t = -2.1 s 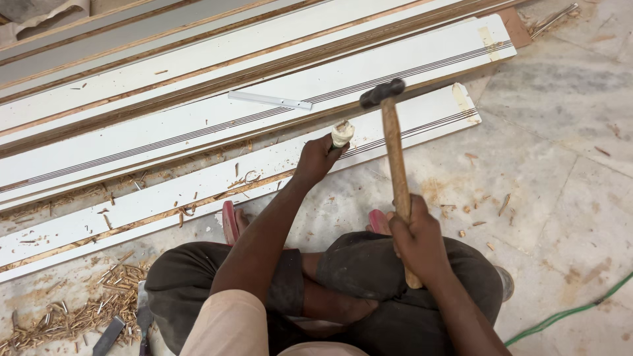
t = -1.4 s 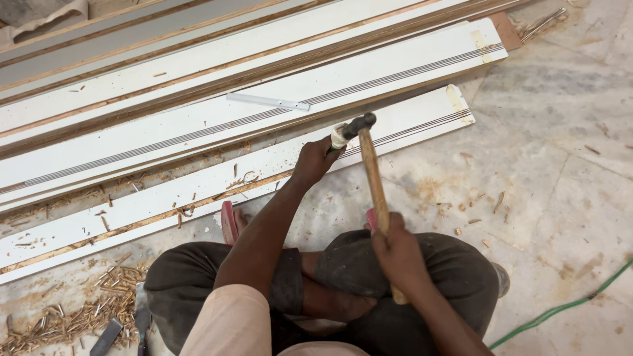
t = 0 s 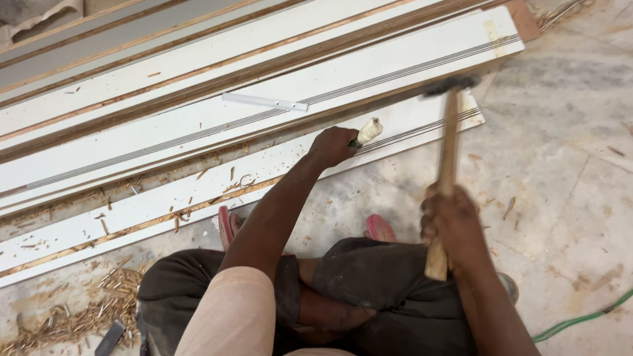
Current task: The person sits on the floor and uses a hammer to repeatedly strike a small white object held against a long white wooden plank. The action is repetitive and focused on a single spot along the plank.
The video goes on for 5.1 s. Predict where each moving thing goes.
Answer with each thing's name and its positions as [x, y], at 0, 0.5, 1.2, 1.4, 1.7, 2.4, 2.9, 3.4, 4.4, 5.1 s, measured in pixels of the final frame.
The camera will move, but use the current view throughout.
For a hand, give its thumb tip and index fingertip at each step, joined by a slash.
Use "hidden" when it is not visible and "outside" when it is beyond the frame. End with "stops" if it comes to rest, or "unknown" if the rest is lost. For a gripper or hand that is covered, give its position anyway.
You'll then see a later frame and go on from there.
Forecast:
ball-peen hammer with wooden handle: [446, 168] [448, 155] [439, 168] [405, 187] [406, 190] [424, 175] [404, 191] [419, 181] [421, 177] [303, 174]
chisel with white taped handle: [360, 139] [357, 139] [356, 141] [354, 142] [354, 143] [351, 142] [346, 143] [339, 138] [278, 159] [288, 160]
left hand: [357, 151]/[356, 143] [357, 152]/[355, 143] [353, 154]/[349, 148] [353, 153]/[349, 147] [353, 153]/[351, 147] [349, 154]/[346, 148] [345, 154]/[343, 148] [340, 151]/[335, 144] [291, 156]/[291, 154] [302, 157]/[300, 155]
right hand: [432, 197]/[431, 195] [422, 193]/[424, 190] [419, 195]/[420, 195] [398, 213]/[398, 211] [394, 211]/[395, 213] [409, 202]/[410, 204] [397, 212]/[395, 212] [408, 203]/[407, 202] [410, 200]/[415, 201] [303, 211]/[316, 204]

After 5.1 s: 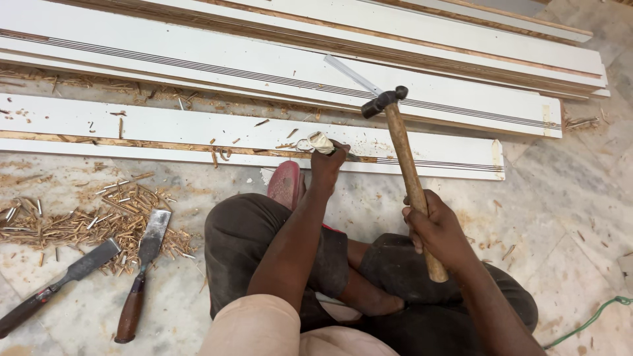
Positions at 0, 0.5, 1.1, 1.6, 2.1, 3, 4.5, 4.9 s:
ball-peen hammer with wooden handle: [410, 176] [371, 176] [372, 164] [363, 151] [341, 143] [423, 155] [450, 218] [402, 161]
chisel with white taped handle: [329, 147] [333, 149] [336, 154] [339, 154] [336, 154] [342, 158] [341, 151] [352, 154]
left hand: [345, 151]/[344, 148] [353, 152]/[349, 147] [353, 151]/[349, 144] [355, 155]/[354, 151] [352, 156]/[349, 151] [348, 155]/[349, 155] [356, 154]/[350, 147] [367, 159]/[366, 152]
right hand: [404, 209]/[404, 205] [387, 207]/[395, 193] [397, 193]/[409, 179] [398, 186]/[409, 177] [384, 180]/[391, 160] [446, 194]/[461, 186] [441, 237]/[431, 240] [422, 205]/[435, 195]

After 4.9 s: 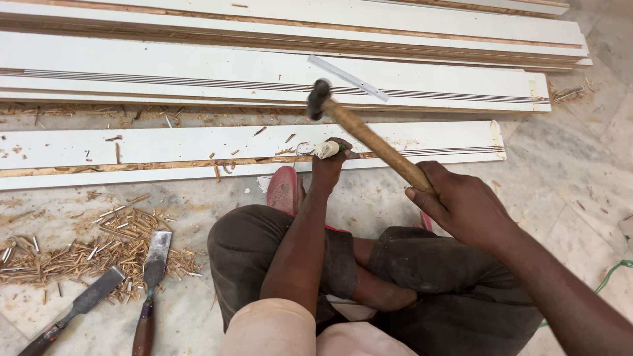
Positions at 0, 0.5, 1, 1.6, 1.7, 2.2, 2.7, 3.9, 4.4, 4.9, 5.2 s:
ball-peen hammer with wooden handle: [386, 153] [358, 160] [349, 156] [373, 150] [367, 150] [388, 157] [372, 156] [414, 152] [436, 199] [415, 189] [410, 194]
chisel with white taped handle: [334, 150] hidden hidden [330, 152] [330, 151] [339, 154] [331, 155] [327, 138] [325, 167] [318, 156] [317, 157]
left hand: [349, 154]/[347, 148] [349, 152]/[352, 148] [349, 152]/[348, 144] [345, 152]/[341, 145] [344, 150]/[341, 143] [352, 153]/[345, 147] [349, 153]/[344, 146] [346, 135]/[341, 133] [340, 178]/[344, 143] [337, 175]/[341, 133] [333, 177]/[339, 136]
right hand: [410, 194]/[421, 183] [404, 190]/[409, 164] [396, 186]/[403, 157] [408, 183]/[419, 160] [404, 183]/[413, 159] [417, 181]/[427, 162] [405, 180]/[412, 163] [436, 188]/[449, 181] [427, 198]/[424, 203] [408, 191]/[405, 200] [403, 196]/[400, 203]

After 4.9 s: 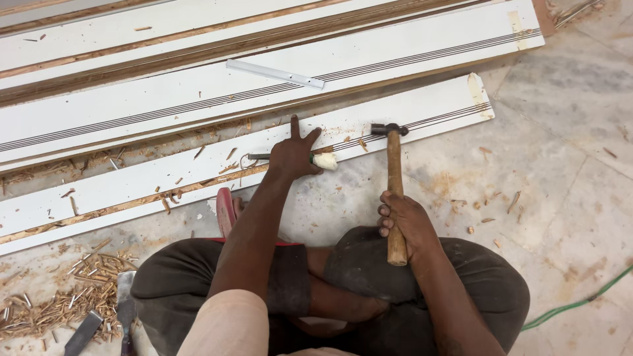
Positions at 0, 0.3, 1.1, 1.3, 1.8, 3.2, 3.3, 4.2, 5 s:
ball-peen hammer with wooden handle: [395, 188] [394, 192] [411, 179] [411, 180] [410, 175] [395, 179] [395, 178] [440, 172] [402, 204]
chisel with white taped handle: [297, 159] [295, 160] [317, 177] [324, 166] [331, 88] [333, 125] [333, 126] [338, 134] [342, 134]
left hand: [320, 176]/[319, 129] [316, 179]/[317, 133] [321, 187]/[325, 182] [332, 174]/[333, 170] [340, 101]/[336, 84] [344, 134]/[336, 120] [343, 136]/[336, 121] [344, 142]/[337, 133] [345, 142]/[339, 133]
right hand: [386, 191]/[385, 201] [385, 195]/[384, 203] [402, 185]/[397, 188] [403, 183]/[398, 186] [401, 181]/[395, 183] [385, 188]/[381, 189] [385, 187]/[382, 190] [436, 234]/[441, 214] [393, 239]/[399, 233]

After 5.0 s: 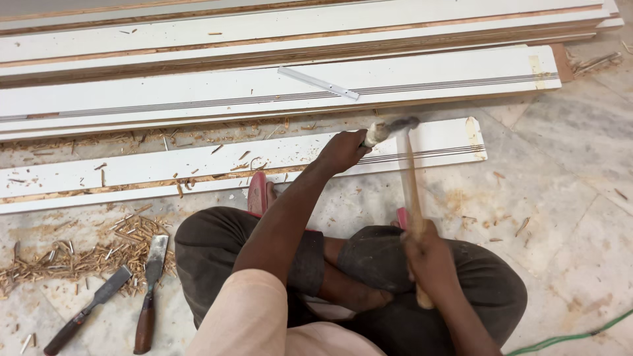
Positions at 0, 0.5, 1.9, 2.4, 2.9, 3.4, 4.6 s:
ball-peen hammer with wooden handle: [412, 203] [424, 204] [439, 205] [429, 201] [451, 198] [406, 204] [491, 188]
chisel with white taped handle: [368, 141] [373, 138] [367, 142] [336, 141] [360, 140] stops
left hand: [370, 149]/[365, 141] [373, 149]/[370, 142] [366, 151]/[364, 146] [338, 153]/[333, 147] [362, 150]/[361, 139] [364, 152]/[365, 142] [357, 153]/[354, 144]
right hand: [401, 234]/[408, 231] [407, 230]/[408, 229] [427, 224]/[426, 224] [415, 228]/[414, 226] [434, 222]/[431, 217] [391, 231]/[391, 226] [456, 221]/[457, 214]

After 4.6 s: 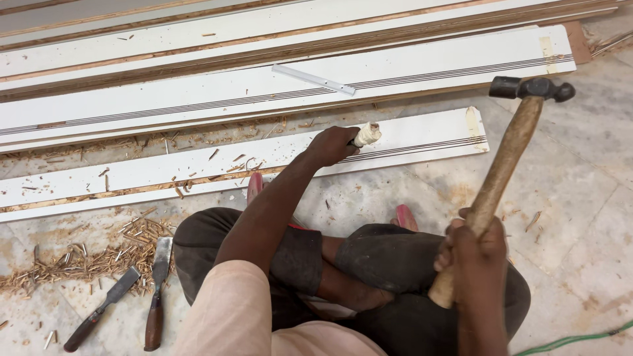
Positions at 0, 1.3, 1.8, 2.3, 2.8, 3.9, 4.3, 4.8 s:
ball-peen hammer with wooden handle: [493, 188] [443, 191] [429, 194] [395, 208] [386, 207] [423, 195] [381, 217] [413, 205]
chisel with white taped handle: [357, 140] [351, 143] [349, 145] [347, 147] [337, 144] [344, 146] [333, 152] [343, 135]
left hand: [358, 152]/[355, 143] [352, 154]/[350, 145] [350, 156]/[349, 147] [345, 158]/[346, 148] [339, 155]/[338, 147] [345, 157]/[343, 146] [334, 160]/[337, 151] [351, 144]/[350, 125]
right hand: [455, 225]/[457, 217] [419, 223]/[421, 215] [399, 223]/[401, 220] [384, 228]/[385, 225] [377, 227]/[379, 226] [403, 222]/[403, 216] [370, 239]/[372, 238] [396, 224]/[394, 220]

